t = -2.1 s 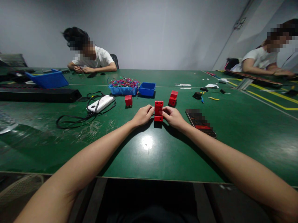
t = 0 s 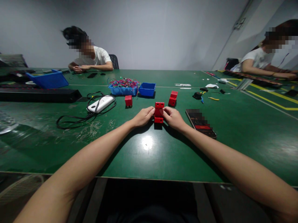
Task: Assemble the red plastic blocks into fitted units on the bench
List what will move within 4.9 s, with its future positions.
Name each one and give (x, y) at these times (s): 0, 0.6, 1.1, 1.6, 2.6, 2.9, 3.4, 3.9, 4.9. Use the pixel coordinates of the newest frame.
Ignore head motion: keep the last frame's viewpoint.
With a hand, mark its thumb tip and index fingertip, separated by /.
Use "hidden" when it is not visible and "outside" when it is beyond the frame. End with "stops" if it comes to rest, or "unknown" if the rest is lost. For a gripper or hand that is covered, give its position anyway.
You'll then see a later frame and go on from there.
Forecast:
flat red plastic block: (129, 104) (129, 104) (129, 104) (129, 104) (129, 104) (129, 104) (128, 103) (130, 103) (150, 106)
flat red plastic block: (129, 99) (129, 99) (129, 99) (129, 99) (129, 99) (128, 99) (141, 102) (143, 102) (143, 102)
left hand: (155, 110)/(155, 115) (156, 110)/(155, 115) (156, 110)/(155, 116) (155, 110)/(155, 115) (132, 95)/(131, 91) (132, 102)/(125, 91) (132, 104)/(130, 98) (133, 104)/(130, 99) (156, 102)/(159, 108)

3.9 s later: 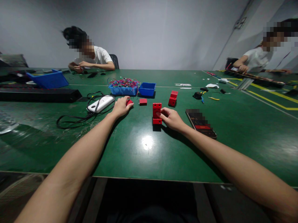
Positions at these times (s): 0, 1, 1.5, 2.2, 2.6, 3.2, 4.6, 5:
flat red plastic block: (130, 103) (150, 106) (162, 109) (163, 110) (161, 106) (162, 109) (163, 110) (161, 108)
left hand: (133, 104)/(130, 99) (156, 102)/(159, 108) (153, 101)/(154, 109) (153, 101)/(151, 110) stops
right hand: (157, 114)/(158, 115) (157, 114)/(157, 115) (162, 110)/(165, 104) (162, 112)/(166, 107) (162, 109)/(167, 106) (165, 110)/(167, 106) (164, 112)/(166, 106) (161, 109)/(163, 105)

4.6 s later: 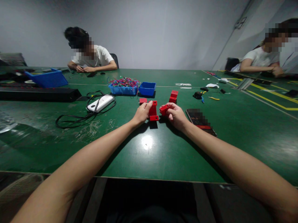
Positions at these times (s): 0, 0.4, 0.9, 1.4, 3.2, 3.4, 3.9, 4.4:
flat red plastic block: (164, 110) (163, 107) (165, 108) (167, 106) (161, 108) (160, 110) stops
left hand: (153, 101)/(151, 110) (153, 100)/(151, 110) (154, 100)/(152, 109) (154, 101)/(151, 110) (152, 100)/(152, 107) (152, 100)/(152, 106) stops
right hand: (165, 112)/(167, 105) (162, 109)/(164, 105) (160, 112)/(165, 106) (163, 106)/(165, 105) (161, 108)/(163, 100) (162, 107)/(162, 100) (159, 109)/(160, 103) (159, 109)/(160, 105)

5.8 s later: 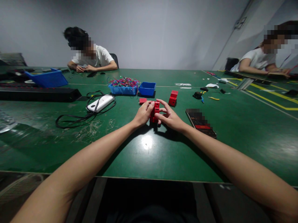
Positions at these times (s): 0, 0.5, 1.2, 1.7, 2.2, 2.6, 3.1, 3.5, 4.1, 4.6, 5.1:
flat red plastic block: (143, 101) (144, 101) (153, 109) (162, 116) (162, 114) (163, 110) (161, 109) (163, 109) (165, 107) stops
left hand: (153, 102)/(156, 105) (145, 103)/(144, 100) (151, 105)/(152, 109) (159, 114)/(157, 105) (158, 117)/(155, 103) stops
right hand: (155, 117)/(156, 100) (154, 127)/(155, 103) (154, 128)/(153, 103) (154, 126)/(155, 103) (159, 120)/(156, 107) (164, 103)/(163, 107) (159, 109)/(162, 108) (162, 113)/(164, 107) (165, 110)/(164, 105) (164, 105)/(164, 105) (161, 108)/(165, 104)

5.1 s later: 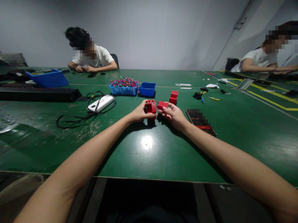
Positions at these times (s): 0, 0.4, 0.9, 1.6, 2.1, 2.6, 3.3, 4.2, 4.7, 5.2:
flat red plastic block: (163, 106) (162, 107) (165, 107) (164, 104) (161, 107) (162, 105) (158, 111) (166, 110) (165, 110) (167, 107)
right hand: (161, 108)/(165, 104) (163, 103)/(166, 106) (168, 99)/(163, 106) (162, 107)/(166, 108) (161, 110)/(164, 107) (162, 107)/(167, 105) (159, 116)/(160, 107) (160, 107)/(165, 110) (162, 113)/(163, 108) (162, 110)/(163, 106)

